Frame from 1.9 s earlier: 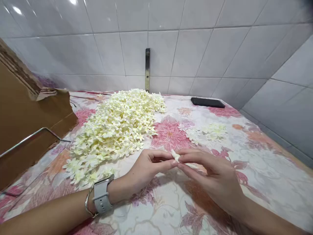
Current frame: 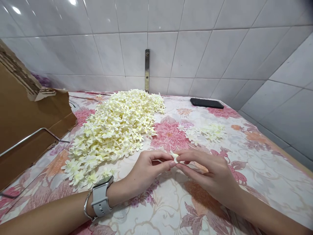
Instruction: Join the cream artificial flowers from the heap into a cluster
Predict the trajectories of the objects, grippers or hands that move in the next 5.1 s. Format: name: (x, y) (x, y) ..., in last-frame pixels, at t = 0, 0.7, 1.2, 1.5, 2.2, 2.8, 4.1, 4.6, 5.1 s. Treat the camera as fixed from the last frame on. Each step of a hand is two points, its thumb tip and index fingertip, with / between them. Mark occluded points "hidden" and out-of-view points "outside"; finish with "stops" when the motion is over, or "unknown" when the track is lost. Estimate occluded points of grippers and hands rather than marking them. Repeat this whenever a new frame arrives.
small stack of cream artificial flowers: (175, 157) (175, 158) (173, 153) (171, 154) (174, 158) (174, 159) (175, 160) (175, 161) (178, 165)
left hand: (178, 164)/(180, 168) (177, 164)/(179, 169) (176, 163)/(174, 166) (177, 164)/(177, 168) (177, 163)/(179, 170) (174, 167)/(176, 172) (176, 171)/(174, 174) (182, 170)/(177, 173) (176, 166)/(180, 173)
right hand: (181, 162)/(178, 165) (181, 164)/(176, 165) (207, 130)/(211, 121) (181, 167)/(173, 164) (180, 165)/(177, 162) (183, 162)/(177, 166) (183, 159)/(184, 167) (184, 166)/(180, 171) (182, 166)/(179, 171)

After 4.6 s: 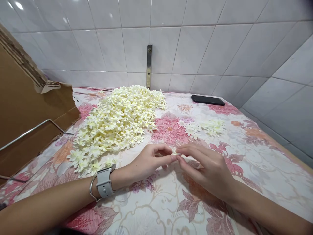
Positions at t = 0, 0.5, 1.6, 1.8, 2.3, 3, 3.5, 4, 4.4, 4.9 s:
small stack of cream artificial flowers: (174, 151) (176, 155) (175, 157) (176, 160) (175, 158) (176, 151) (177, 149) (177, 151) (175, 147) (174, 150)
left hand: (180, 159)/(176, 162) (175, 156)/(178, 163) (174, 158)/(177, 166) (175, 161)/(177, 168) (174, 158)/(177, 164) (174, 149)/(175, 156) (175, 155)/(173, 156) (175, 154)/(177, 157) (173, 146)/(171, 140) (175, 151)/(180, 159)
right hand: (183, 156)/(178, 160) (181, 156)/(177, 160) (178, 159)/(176, 163) (179, 161)/(177, 165) (177, 157)/(175, 163) (176, 148)/(173, 151) (176, 149)/(178, 156) (178, 147)/(177, 160) (177, 148)/(176, 155) (182, 156)/(173, 152)

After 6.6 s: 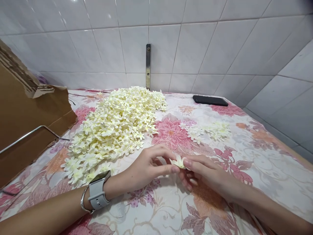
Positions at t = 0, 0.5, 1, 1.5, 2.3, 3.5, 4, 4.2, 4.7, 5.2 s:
small stack of cream artificial flowers: (179, 163) (177, 160) (179, 159) (176, 158) (178, 158) (176, 159) (177, 160) (177, 158) (179, 157) (175, 155)
left hand: (180, 168)/(178, 168) (181, 168)/(177, 170) (177, 165)/(178, 172) (177, 161)/(182, 167) (178, 164)/(183, 168) (177, 163)/(174, 160) (178, 159)/(179, 169) (177, 159)/(179, 165) (179, 163)/(177, 164) (178, 159)/(177, 165)
right hand: (180, 159)/(185, 183) (182, 165)/(183, 171) (187, 165)/(186, 175) (185, 162)/(177, 165) (179, 160)/(178, 163) (183, 160)/(178, 165) (189, 172)/(181, 173) (186, 162)/(184, 169) (185, 150)/(186, 157) (203, 130)/(206, 124)

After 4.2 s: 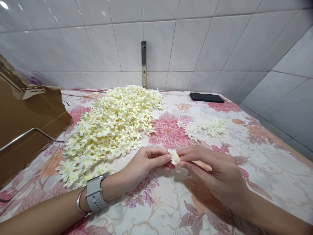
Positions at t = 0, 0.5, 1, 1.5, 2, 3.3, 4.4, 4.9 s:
left hand: (174, 158)/(176, 164) (176, 161)/(175, 163) (175, 158)/(174, 164) (178, 169)/(177, 167) (177, 161)/(177, 168) (178, 165)/(181, 170) (177, 162)/(179, 166) (175, 156)/(178, 168)
right hand: (183, 161)/(182, 167) (182, 148)/(184, 156) (200, 128)/(202, 122) (179, 157)/(182, 165) (181, 158)/(179, 166) (182, 157)/(176, 162) (182, 157)/(180, 156) (185, 157)/(178, 162)

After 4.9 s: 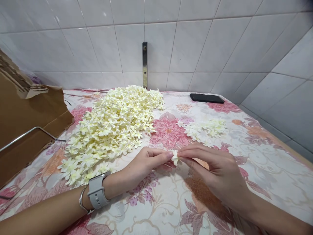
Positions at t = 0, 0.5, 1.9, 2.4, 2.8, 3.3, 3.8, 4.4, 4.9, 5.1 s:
small stack of cream artificial flowers: (175, 157) (175, 156) (174, 155) (179, 172) (181, 156) (173, 158) (166, 149) (172, 158) (174, 159) (171, 156)
single cream artificial flower: hidden hidden hidden hidden hidden hidden (183, 143) (197, 140) stops
left hand: (176, 155)/(178, 167) (179, 159)/(179, 166) (174, 152)/(177, 164) (178, 170)/(175, 179) (175, 156)/(176, 151) (174, 156)/(171, 157) (170, 151)/(164, 148) (174, 162)/(171, 158) (173, 161)/(171, 158) (171, 156)/(167, 154)
right hand: (185, 156)/(179, 161) (184, 155)/(180, 160) (189, 160)/(180, 163) (185, 172)/(171, 163) (183, 158)/(190, 174) (174, 162)/(192, 178) (183, 142)/(190, 158) (177, 162)/(181, 175) (177, 164)/(185, 180) (179, 163)/(187, 179)

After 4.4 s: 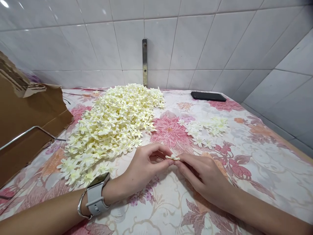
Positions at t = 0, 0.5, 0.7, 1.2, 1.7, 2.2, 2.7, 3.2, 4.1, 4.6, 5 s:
small stack of cream artificial flowers: (173, 157) (175, 158) (172, 155) (175, 158) (175, 159) (176, 161) (176, 160) (170, 150) (176, 159) stops
single cream artificial flower: hidden hidden hidden hidden hidden hidden hidden (190, 140) (182, 137) stops
left hand: (175, 161)/(172, 158) (174, 161)/(172, 158) (172, 155)/(168, 154) (175, 160)/(173, 159) (174, 161)/(172, 160) (175, 164)/(176, 163) (175, 163)/(175, 160) (169, 153)/(169, 151) (173, 160)/(175, 159) (176, 162)/(179, 162) (176, 166)/(179, 163)
right hand: (179, 162)/(182, 175) (178, 164)/(187, 180) (180, 163)/(189, 179) (179, 164)/(184, 177) (181, 164)/(193, 184) (181, 163)/(177, 173) (178, 163)/(192, 184) (191, 138)/(192, 157) (182, 164)/(189, 183) (181, 162)/(172, 164) (182, 161)/(180, 174)

